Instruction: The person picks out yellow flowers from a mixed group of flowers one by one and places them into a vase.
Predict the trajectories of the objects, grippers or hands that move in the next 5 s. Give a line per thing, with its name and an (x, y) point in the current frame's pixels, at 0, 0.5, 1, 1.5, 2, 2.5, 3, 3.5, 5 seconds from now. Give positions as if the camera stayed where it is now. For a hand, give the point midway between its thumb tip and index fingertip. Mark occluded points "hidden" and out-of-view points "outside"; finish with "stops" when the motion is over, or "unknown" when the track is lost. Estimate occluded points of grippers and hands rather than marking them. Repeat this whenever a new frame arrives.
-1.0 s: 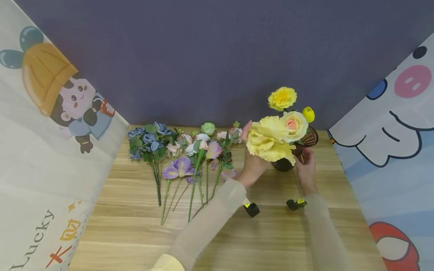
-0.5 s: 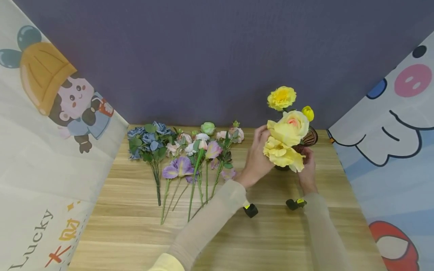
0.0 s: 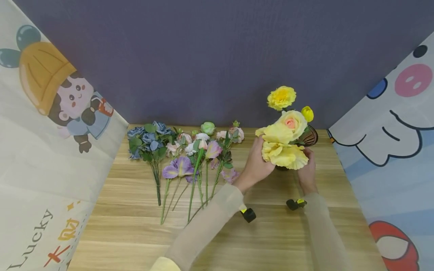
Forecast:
large pale yellow ruffled flower: (283, 153) (283, 152) (277, 152) (283, 150) (292, 143) (296, 140) (298, 140) (298, 142) (293, 139)
left hand: (281, 146) (275, 145) (269, 144) (272, 139) (283, 133) (287, 132) (288, 132) (288, 137) (299, 153)

